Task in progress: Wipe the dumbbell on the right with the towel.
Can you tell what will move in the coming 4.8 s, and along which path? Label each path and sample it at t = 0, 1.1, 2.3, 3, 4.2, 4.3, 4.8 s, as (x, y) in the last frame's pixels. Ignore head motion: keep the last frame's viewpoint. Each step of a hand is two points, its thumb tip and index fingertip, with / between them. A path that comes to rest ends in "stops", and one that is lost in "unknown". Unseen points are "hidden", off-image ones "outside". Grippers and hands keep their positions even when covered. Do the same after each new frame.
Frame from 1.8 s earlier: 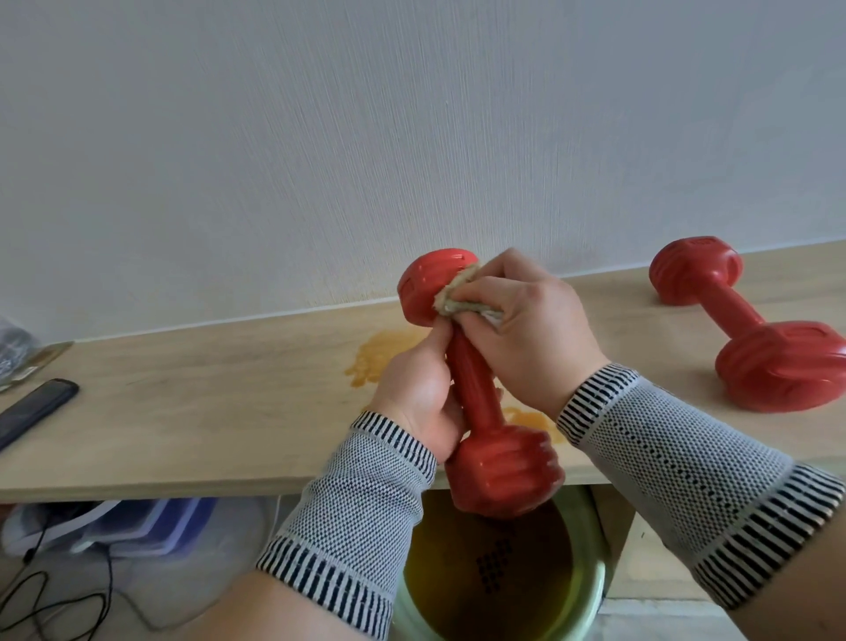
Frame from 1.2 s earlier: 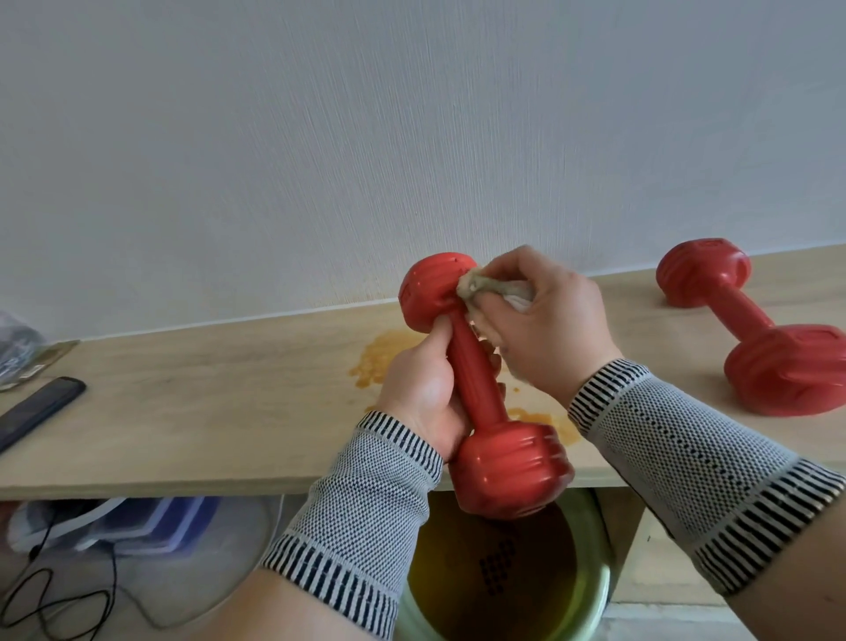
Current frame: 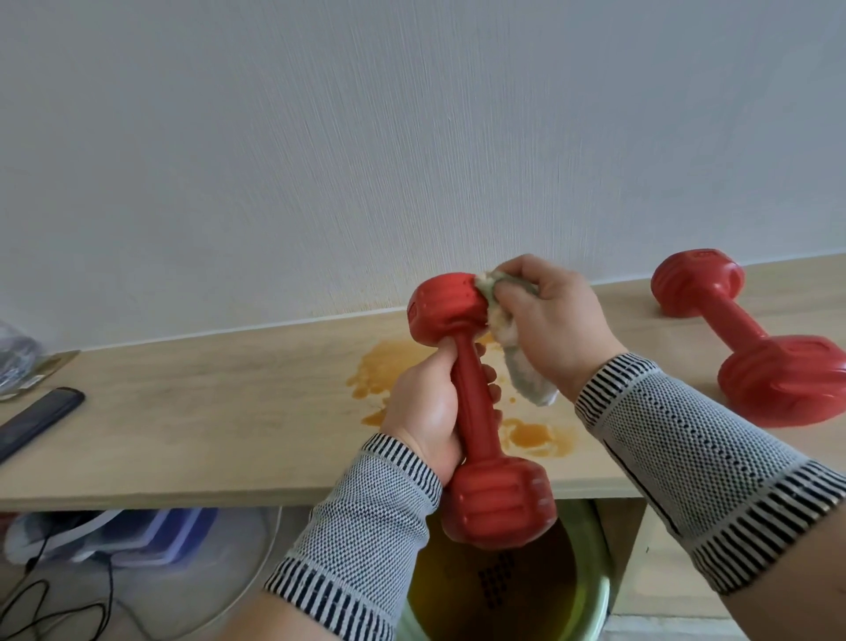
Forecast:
white and green towel: (512, 333) (493, 305) (493, 316) (473, 304) (512, 334) (495, 302) (509, 343)
left hand: (460, 331)/(496, 352) (455, 331)/(491, 348) (463, 330)/(483, 340) (479, 316)/(486, 329) (459, 332)/(491, 347) (460, 327)/(500, 343) (468, 333)/(494, 355)
right hand: (492, 277)/(485, 284) (481, 297)/(484, 300) (475, 322)/(478, 311) (470, 306)/(463, 289) (501, 305)/(498, 295) (494, 291)/(483, 279) (501, 292)/(490, 290)

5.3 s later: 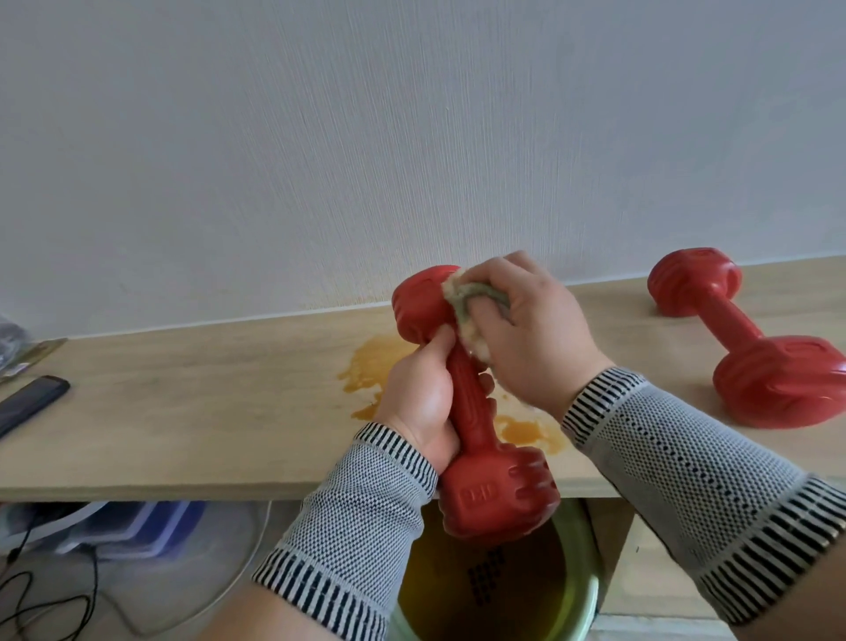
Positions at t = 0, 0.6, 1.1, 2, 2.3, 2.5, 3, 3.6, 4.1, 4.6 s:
red dumbbell: (468, 394) (475, 386) (472, 398) (485, 406) (467, 395) (474, 396) (471, 396) (469, 387) (457, 383) (389, 384)
white and green towel: (471, 307) (494, 312) (456, 308) (456, 291) (507, 336) (466, 281) (483, 291) (504, 309) (495, 346) (521, 341)
left hand: (457, 321)/(485, 343) (459, 315)/(491, 331) (457, 325)/(487, 347) (485, 335)/(501, 354) (461, 322)/(484, 338) (473, 320)/(483, 335) (464, 324)/(480, 337) (465, 311)/(481, 332) (450, 314)/(481, 324) (429, 353)/(425, 352)
right hand: (475, 294)/(458, 289) (486, 313)/(479, 306) (454, 320)/(450, 307) (449, 291)/(445, 279) (485, 281)/(487, 286) (466, 302)/(454, 272) (489, 301)/(464, 283) (490, 273)/(491, 258) (482, 305)/(471, 314) (498, 292)/(488, 283)

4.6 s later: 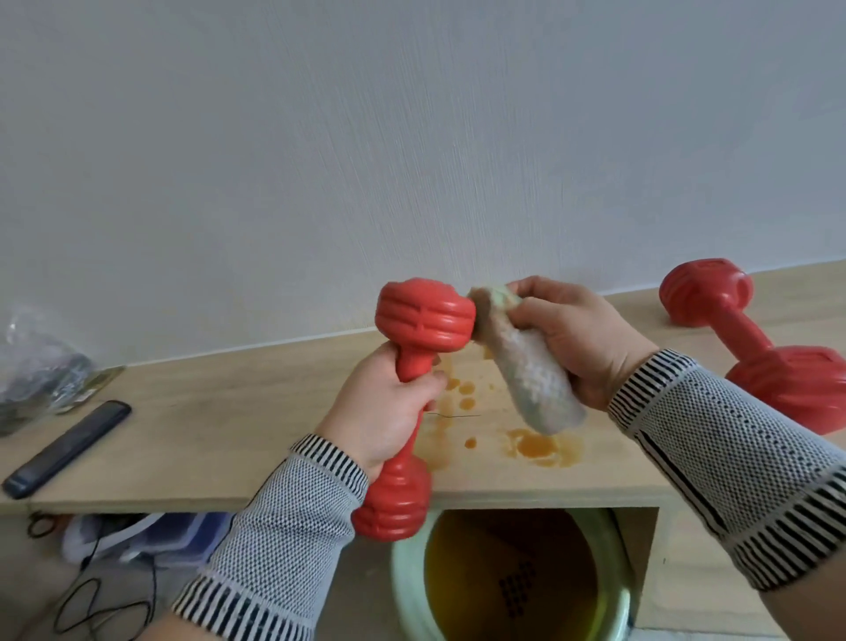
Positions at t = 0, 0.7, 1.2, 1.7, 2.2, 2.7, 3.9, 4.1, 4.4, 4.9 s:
red dumbbell: (408, 403) (394, 365) (399, 355) (434, 360) (451, 347) (470, 365) (480, 349) (479, 346) (462, 336) (433, 339)
white and green towel: (526, 361) (486, 290) (503, 293) (508, 331) (535, 283) (537, 303) (546, 313) (553, 323) (554, 331) (542, 332)
left hand: (443, 374)/(439, 374) (425, 360)/(444, 352) (427, 365)/(439, 350) (481, 365)/(477, 351) (458, 364)/(472, 370) (505, 367)/(518, 372) (535, 288)/(531, 287) (531, 285)/(534, 286) (504, 271)/(513, 271) (481, 275)/(494, 277)
right hand: (503, 316)/(492, 309) (487, 298)/(475, 284) (504, 295)/(493, 281) (506, 289)/(489, 262) (526, 259)/(508, 256) (530, 265)/(512, 306) (547, 290)/(529, 254) (541, 274)/(535, 275) (577, 294)/(564, 293) (614, 277)/(598, 301)

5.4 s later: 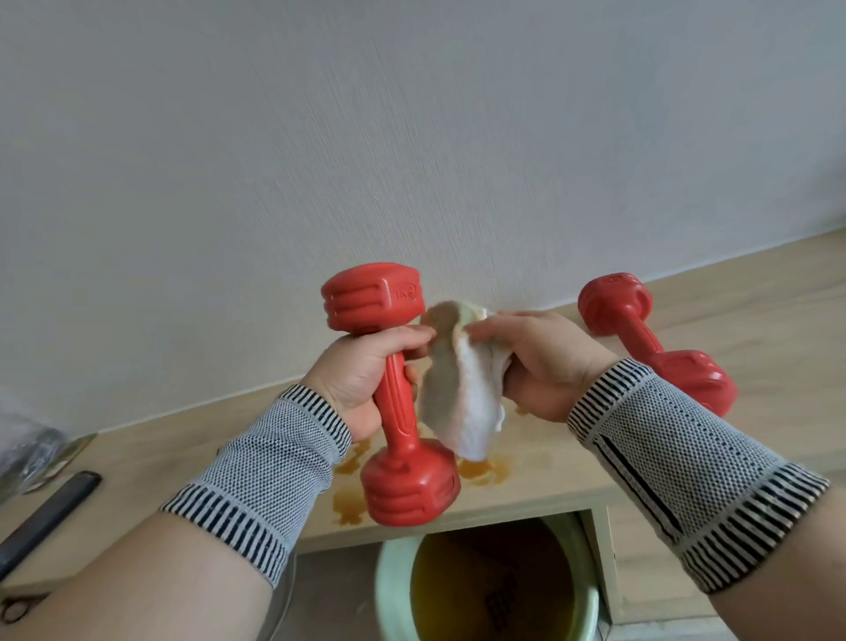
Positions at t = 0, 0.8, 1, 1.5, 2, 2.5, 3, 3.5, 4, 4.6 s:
red dumbbell: (394, 393) (373, 388) (373, 397) (368, 431) (383, 396) (394, 374) (372, 343) (378, 303) (376, 295) (414, 307)
white and green towel: (461, 377) (456, 403) (481, 375) (421, 325) (449, 337) (495, 354) (469, 380) (474, 354) (425, 360) (505, 377)
left hand: (434, 335)/(436, 329) (421, 355)/(414, 351) (429, 372)/(418, 369) (447, 392)/(434, 390) (432, 372)/(430, 390) (443, 370)/(434, 385) (409, 331)/(422, 331) (357, 289)/(364, 300) (389, 272)/(385, 277) (435, 251)/(416, 275)
right hand: (465, 334)/(451, 337) (440, 353)/(432, 378) (475, 324)/(473, 339) (423, 342)/(423, 317) (440, 317)/(441, 335) (473, 293)/(453, 331) (434, 325)/(430, 343) (454, 302)/(443, 317) (424, 346)/(423, 309) (444, 339)/(449, 361)

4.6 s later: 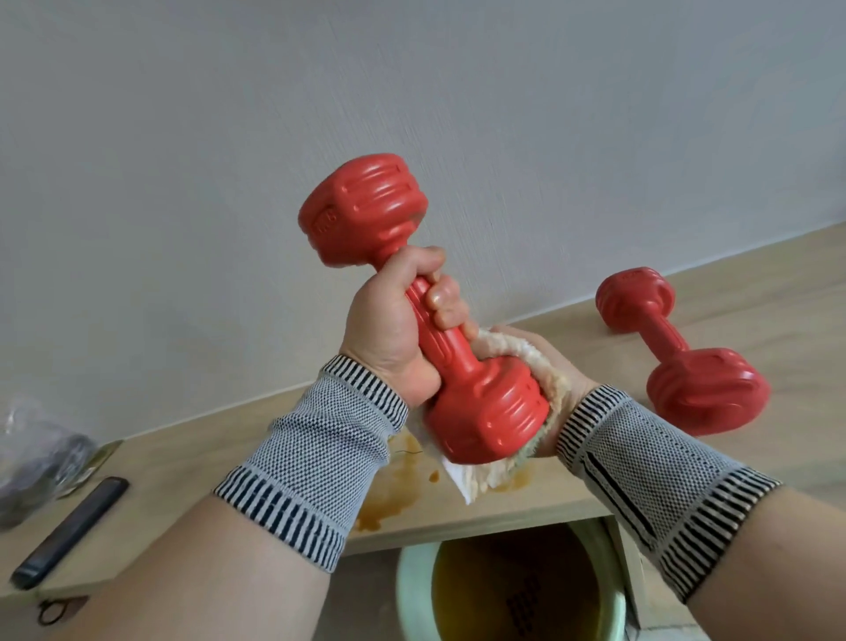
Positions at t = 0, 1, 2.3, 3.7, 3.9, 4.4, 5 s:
red dumbbell: (426, 313) (400, 289) (387, 287) (412, 308) (440, 321) (500, 333) (540, 313)
white and green towel: (522, 383) (505, 365) (458, 335) (472, 392) (478, 412) (507, 338) (527, 322)
left hand: (446, 254)/(426, 281) (403, 228)/(411, 257) (417, 252)/(418, 277) (447, 295)/(441, 310) (459, 300)/(466, 311) (478, 288)/(493, 312) (543, 412)/(486, 346)
right hand: (458, 344)/(464, 367) (461, 293)/(443, 321) (455, 321)/(449, 320) (441, 330)/(432, 353) (430, 373)/(432, 377) (482, 290)/(477, 291) (528, 255)/(521, 279)

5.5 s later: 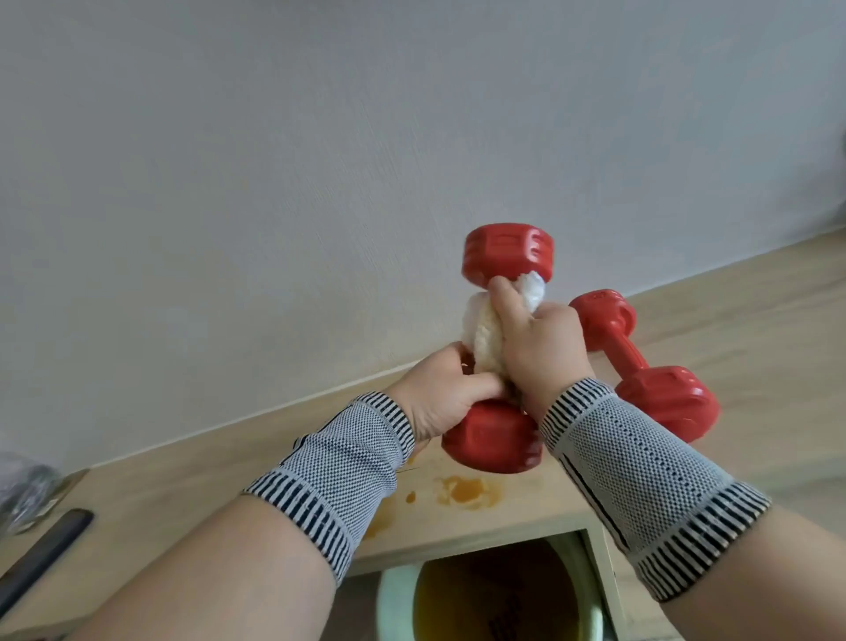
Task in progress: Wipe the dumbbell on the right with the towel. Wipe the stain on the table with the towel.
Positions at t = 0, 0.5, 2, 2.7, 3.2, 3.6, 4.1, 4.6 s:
red dumbbell: (500, 349) (439, 388) (433, 405) (522, 368) (561, 374) (564, 373) (562, 383) (562, 383)
white and green towel: (493, 326) (535, 289) (464, 329) (649, 333) (658, 338) (644, 331) (588, 367) (443, 415)
left hand: (519, 401)/(517, 373) (482, 343)/(469, 358) (456, 400)/(463, 402) (524, 342)/(525, 343) (571, 358)/(566, 367) (577, 354)/(566, 363) (570, 321)/(578, 337) (444, 397)/(440, 385)
right hand: (489, 278)/(494, 321) (573, 227)/(539, 251) (446, 322)/(460, 351) (642, 270)/(626, 284) (628, 338)/(648, 342) (639, 315)/(646, 332) (571, 304)/(553, 340) (449, 397)/(453, 389)

